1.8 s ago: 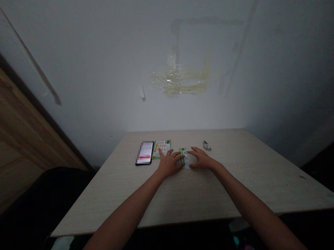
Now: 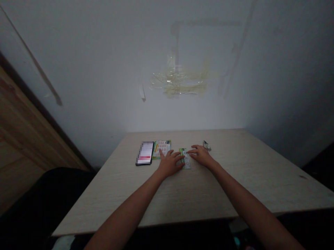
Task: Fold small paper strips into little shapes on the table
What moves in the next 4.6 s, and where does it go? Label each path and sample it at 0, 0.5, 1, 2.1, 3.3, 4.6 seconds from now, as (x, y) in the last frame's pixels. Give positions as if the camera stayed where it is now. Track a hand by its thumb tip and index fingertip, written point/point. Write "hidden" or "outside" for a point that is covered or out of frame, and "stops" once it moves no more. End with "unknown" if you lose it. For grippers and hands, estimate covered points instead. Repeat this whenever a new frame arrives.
right hand: (191, 154)/(188, 152) (189, 153)/(187, 148) (188, 155)/(188, 149) (191, 169)/(188, 153) (189, 161)/(186, 159) (187, 160)/(187, 160)

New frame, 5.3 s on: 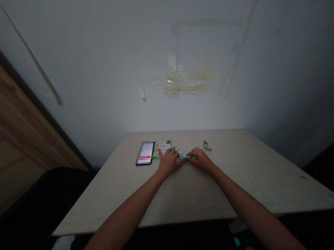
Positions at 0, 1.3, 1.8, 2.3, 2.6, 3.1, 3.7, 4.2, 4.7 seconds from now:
right hand: (188, 158)/(187, 157) (192, 158)/(188, 154) (192, 161)/(189, 154) (193, 167)/(188, 155) (192, 164)/(188, 155) (191, 163)/(189, 157) (194, 157)/(191, 156) (191, 156)/(192, 156) (191, 156)/(191, 147)

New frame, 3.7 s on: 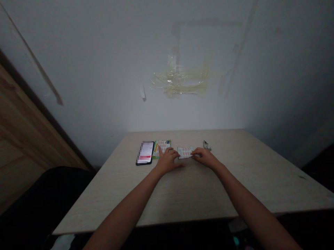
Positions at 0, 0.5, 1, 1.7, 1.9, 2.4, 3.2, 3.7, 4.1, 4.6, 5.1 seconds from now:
left hand: (184, 165)/(181, 158) (179, 158)/(178, 159) (179, 157)/(176, 157) (178, 157)/(175, 156) (178, 157)/(175, 151) (179, 158)/(180, 155) (180, 159)/(180, 156) stops
right hand: (194, 157)/(191, 156) (191, 156)/(192, 156) (190, 156)/(191, 147) (190, 155)/(193, 157) (191, 156)/(192, 152) (190, 160)/(186, 157) (188, 159)/(186, 160) (190, 160)/(186, 159) (187, 156)/(185, 156) stops

